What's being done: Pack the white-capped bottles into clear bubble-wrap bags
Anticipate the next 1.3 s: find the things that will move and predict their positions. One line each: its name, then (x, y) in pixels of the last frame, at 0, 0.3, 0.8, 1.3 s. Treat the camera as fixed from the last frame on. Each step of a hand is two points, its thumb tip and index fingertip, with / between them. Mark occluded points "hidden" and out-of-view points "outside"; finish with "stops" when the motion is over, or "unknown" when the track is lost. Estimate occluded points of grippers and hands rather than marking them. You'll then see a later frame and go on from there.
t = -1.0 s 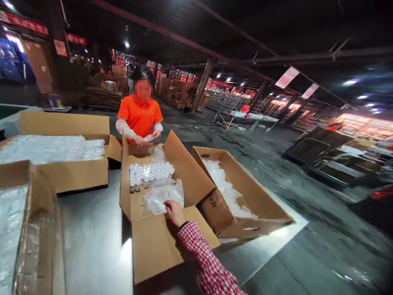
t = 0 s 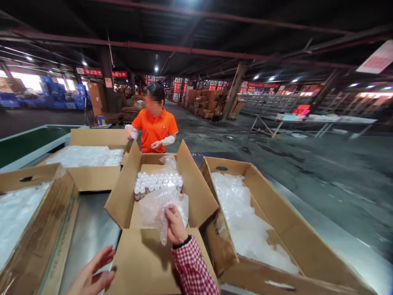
clear bubble-wrap bag: (165, 215) (136, 245) (125, 266) (114, 277)
left hand: (111, 266)/(114, 249) (115, 235)/(122, 230) (104, 235)/(107, 241) (94, 272)/(88, 249)
right hand: (164, 207)/(162, 205) (150, 235)/(147, 229) (151, 236)/(144, 228) (111, 266)/(112, 264)

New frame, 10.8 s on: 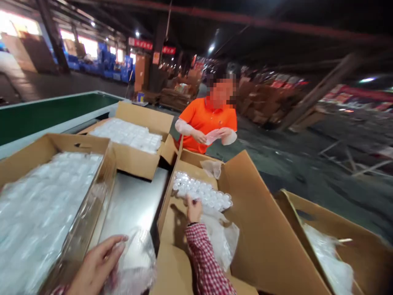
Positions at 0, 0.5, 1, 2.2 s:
clear bubble-wrap bag: (132, 266) outside outside outside
white-capped bottle: (192, 198) outside outside outside
left hand: (125, 245)/(128, 242) (117, 283)/(121, 283) outside outside
right hand: (187, 195)/(187, 196) outside/(120, 291) outside outside

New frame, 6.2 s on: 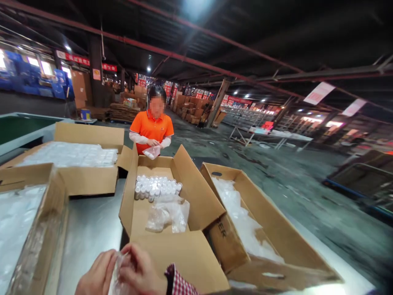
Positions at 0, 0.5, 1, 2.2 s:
clear bubble-wrap bag: (120, 275) hidden hidden outside
white-capped bottle: hidden (156, 191) (150, 194) outside
right hand: (119, 278)/(121, 255) (150, 190)/(151, 187) (149, 193)/(150, 191) outside/(120, 289)

